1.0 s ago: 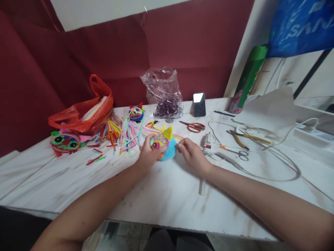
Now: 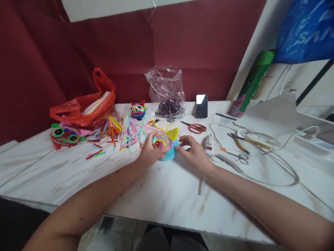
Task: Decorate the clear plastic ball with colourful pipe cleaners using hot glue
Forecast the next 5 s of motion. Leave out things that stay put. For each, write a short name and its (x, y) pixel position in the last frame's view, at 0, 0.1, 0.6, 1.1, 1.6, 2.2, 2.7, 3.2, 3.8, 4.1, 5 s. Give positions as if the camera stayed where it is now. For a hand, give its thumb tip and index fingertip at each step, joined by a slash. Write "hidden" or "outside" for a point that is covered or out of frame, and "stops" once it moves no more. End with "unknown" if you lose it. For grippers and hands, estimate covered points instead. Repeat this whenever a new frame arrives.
plastic ball decorated with pipe cleaners and yellow ears: (165, 145) (166, 146) (167, 147) (168, 146) (168, 145) (168, 146) (167, 144) (169, 144) (176, 145) (174, 149) (170, 149)
left hand: (169, 146)/(159, 133) (169, 145)/(162, 135) (168, 146)/(162, 135) (171, 152)/(163, 133) (172, 154)/(161, 131) (173, 155)/(162, 132) (173, 155)/(159, 132) (174, 156)/(159, 132) (158, 139)/(158, 134) (161, 140)/(161, 139) (169, 147)/(160, 136)
right hand: (176, 147)/(179, 142) (175, 148)/(178, 142) (174, 148)/(177, 142) (173, 149)/(177, 142) (174, 148)/(176, 141) (174, 148)/(176, 142) (172, 149)/(173, 137) (172, 149)/(173, 137) (188, 152)/(176, 136) (183, 159)/(175, 134) (171, 161)/(170, 137)

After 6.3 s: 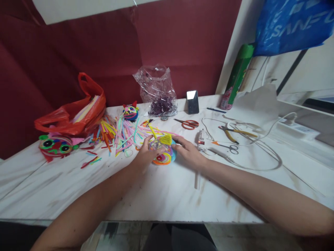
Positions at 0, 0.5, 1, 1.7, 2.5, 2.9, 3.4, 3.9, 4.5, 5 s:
white hot glue gun: (201, 142) (201, 142) (201, 142) (204, 137) (195, 155) stops
right hand: (172, 146)/(166, 138) (173, 145)/(166, 137) (185, 127)/(181, 124) (212, 146)/(210, 140) (194, 163)/(190, 165) (193, 163)/(192, 166) (194, 164)/(192, 166) stops

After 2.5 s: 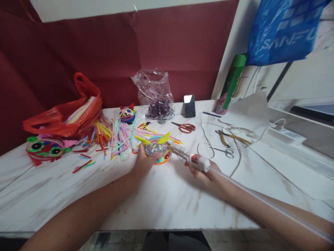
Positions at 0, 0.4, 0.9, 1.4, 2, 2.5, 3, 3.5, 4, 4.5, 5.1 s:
white hot glue gun: (193, 159) (193, 159) (194, 159) (194, 159) (194, 159) (194, 160) (193, 160) (193, 161) (198, 163) (194, 152) (194, 143)
right hand: (192, 167)/(188, 169) (192, 168)/(190, 171) (192, 168)/(191, 171) (193, 168)/(192, 172) (193, 167)/(192, 171) (193, 168)/(193, 172) (192, 168)/(193, 172) (192, 169)/(194, 173) (195, 168)/(194, 171) (201, 159)/(201, 157) (170, 147)/(174, 148)

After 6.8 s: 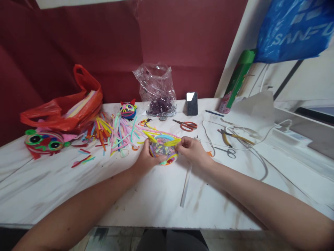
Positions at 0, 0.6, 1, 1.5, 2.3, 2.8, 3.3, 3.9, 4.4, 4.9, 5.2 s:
right hand: (177, 148)/(179, 148) (177, 147)/(180, 149) (177, 147)/(180, 149) (177, 148)/(180, 149) (177, 147)/(181, 149) (177, 147)/(180, 149) (177, 144)/(178, 148) (177, 147)/(170, 146) stops

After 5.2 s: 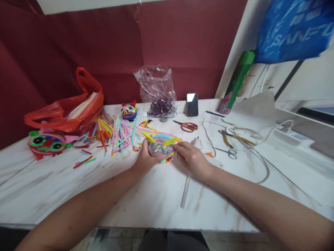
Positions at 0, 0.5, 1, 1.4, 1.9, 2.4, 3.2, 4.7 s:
left hand: (167, 156)/(156, 140) (166, 156)/(155, 140) (164, 154)/(153, 138) (159, 149)/(153, 138) (160, 152)/(154, 138) (161, 153)/(153, 137) (158, 149)/(154, 138) (159, 150)/(154, 138)
right hand: (177, 152)/(169, 148) (177, 152)/(169, 149) (175, 153)/(170, 149) (177, 148)/(172, 144) (178, 147)/(174, 142) (178, 148)/(175, 142) (179, 150)/(173, 143) (180, 150)/(173, 145)

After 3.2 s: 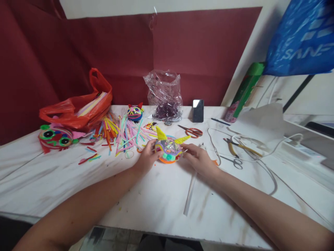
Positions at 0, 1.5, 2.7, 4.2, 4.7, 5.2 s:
left hand: (164, 151)/(159, 140) (165, 152)/(160, 140) (165, 153)/(159, 140) (167, 157)/(159, 139) (170, 160)/(162, 140) (171, 161)/(163, 141)
right hand: (184, 154)/(178, 147) (185, 154)/(178, 148) (185, 154)/(178, 149) (182, 153)/(177, 150) (180, 151)/(184, 152) (182, 152)/(184, 152)

